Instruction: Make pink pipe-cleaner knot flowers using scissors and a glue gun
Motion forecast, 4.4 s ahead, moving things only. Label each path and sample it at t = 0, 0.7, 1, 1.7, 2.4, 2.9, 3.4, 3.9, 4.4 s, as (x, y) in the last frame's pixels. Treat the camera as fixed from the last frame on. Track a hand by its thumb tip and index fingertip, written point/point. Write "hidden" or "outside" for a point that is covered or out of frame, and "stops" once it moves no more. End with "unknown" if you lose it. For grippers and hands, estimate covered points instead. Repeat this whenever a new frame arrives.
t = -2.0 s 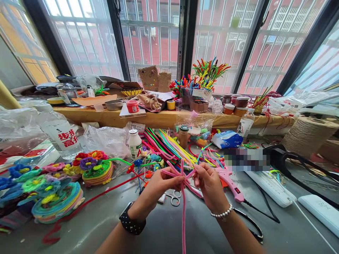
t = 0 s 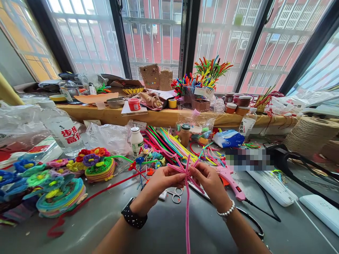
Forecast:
pink pipe-cleaner knot flower: (187, 174) (191, 171) (192, 169) (189, 171) (186, 178) (186, 177) (180, 171) stops
left hand: (187, 175)/(189, 174) (187, 172)/(188, 176) (190, 177)/(190, 183) (183, 168)/(183, 171) (188, 177)/(189, 180) (188, 177)/(188, 184) (180, 166)/(182, 170) (182, 167)/(181, 173) (184, 168)/(184, 176)
right hand: (190, 169)/(189, 174) (190, 169)/(191, 175) (194, 166)/(195, 172) (188, 170)/(192, 178) (189, 170)/(189, 175) (191, 170)/(192, 175) (188, 175)/(188, 169) (186, 179)/(183, 179) (192, 168)/(192, 164)

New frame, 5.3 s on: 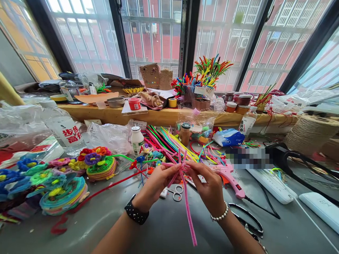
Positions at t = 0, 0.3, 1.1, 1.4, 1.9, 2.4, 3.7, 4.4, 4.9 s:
left hand: (182, 165)/(185, 170) (182, 166)/(185, 171) (183, 169)/(186, 171) (185, 170)/(186, 172) (184, 169)/(185, 172) (186, 169)/(185, 174) (186, 170)/(182, 175) (186, 174)/(184, 179) (187, 169)/(184, 172)
right hand: (190, 172)/(185, 164) (192, 171)/(183, 169) (191, 168)/(190, 170) (188, 168)/(189, 176) (193, 173)/(187, 169) (189, 171)/(190, 175) (188, 177)/(184, 176) (187, 177)/(187, 178) (192, 165)/(188, 172)

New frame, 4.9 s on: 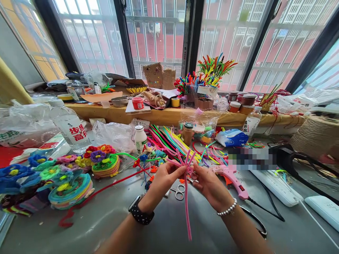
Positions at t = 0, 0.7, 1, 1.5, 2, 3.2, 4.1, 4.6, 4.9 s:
pink pipe-cleaner knot flower: (187, 170) (186, 169) (192, 176) (193, 181) (191, 176) (189, 174) (188, 173) (189, 175) (189, 175)
left hand: (189, 167)/(187, 171) (186, 166)/(187, 171) (197, 180)/(197, 183) (197, 183)/(198, 190) (193, 172)/(196, 181) (189, 168)/(192, 181) (189, 168)/(192, 179) (190, 172)/(191, 178) (191, 175)/(192, 181)
right hand: (195, 164)/(191, 170) (192, 168)/(190, 172) (193, 167)/(194, 173) (197, 164)/(195, 175) (200, 164)/(198, 166) (196, 175)/(186, 173) (193, 172)/(189, 171) (194, 168)/(192, 169) (193, 169)/(193, 176)

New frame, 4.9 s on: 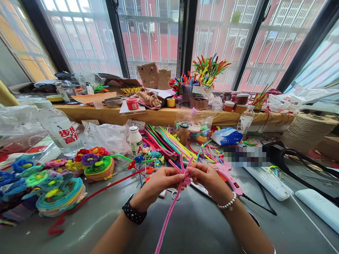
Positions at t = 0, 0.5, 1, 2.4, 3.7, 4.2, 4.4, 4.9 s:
right hand: (188, 170)/(189, 177) (190, 169)/(190, 177) (191, 174)/(185, 173) (190, 171)/(190, 173) (189, 172)/(190, 174) (194, 174)/(196, 181) (194, 169)/(193, 178) (191, 174)/(192, 182)

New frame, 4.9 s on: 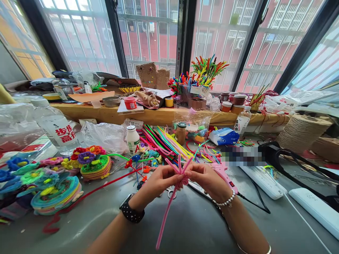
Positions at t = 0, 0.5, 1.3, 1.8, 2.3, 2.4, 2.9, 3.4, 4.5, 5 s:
pink pipe-cleaner knot flower: (182, 176) (181, 174) (179, 167) (181, 170) (181, 182) (182, 185) (181, 176) (181, 177) (175, 169) (178, 171)
left hand: (186, 177)/(187, 182) (178, 170)/(184, 178) (179, 165)/(180, 169) (182, 168)/(184, 172) (185, 184)/(182, 190) (186, 189)/(182, 194) (184, 172)/(180, 180) (184, 177)/(179, 184) (176, 163)/(174, 172) (180, 169)/(179, 171)
right hand: (187, 173)/(187, 180) (187, 172)/(189, 178) (186, 162)/(183, 164) (185, 165)/(184, 166) (186, 172)/(187, 177) (185, 176)/(184, 179) (188, 168)/(191, 170) (188, 165)/(187, 172) (180, 177)/(179, 174) (184, 169)/(183, 172)

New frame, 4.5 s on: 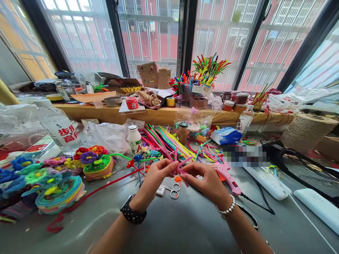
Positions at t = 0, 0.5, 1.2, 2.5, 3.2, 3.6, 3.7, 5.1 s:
pink pipe-cleaner knot flower: (177, 169) (180, 171) (183, 178) (181, 170) (181, 168) stops
left hand: (178, 163)/(175, 172) (182, 169)/(181, 171) (188, 181)/(186, 183) (182, 167)/(183, 169) (180, 167)/(180, 165) (178, 165)/(173, 162) stops
right hand: (182, 177)/(181, 174) (187, 169)/(185, 172) (186, 169)/(188, 174) (185, 171)/(185, 172) (189, 163)/(188, 163) (186, 164)/(188, 165) (186, 165)/(187, 165) (188, 171)/(179, 166)

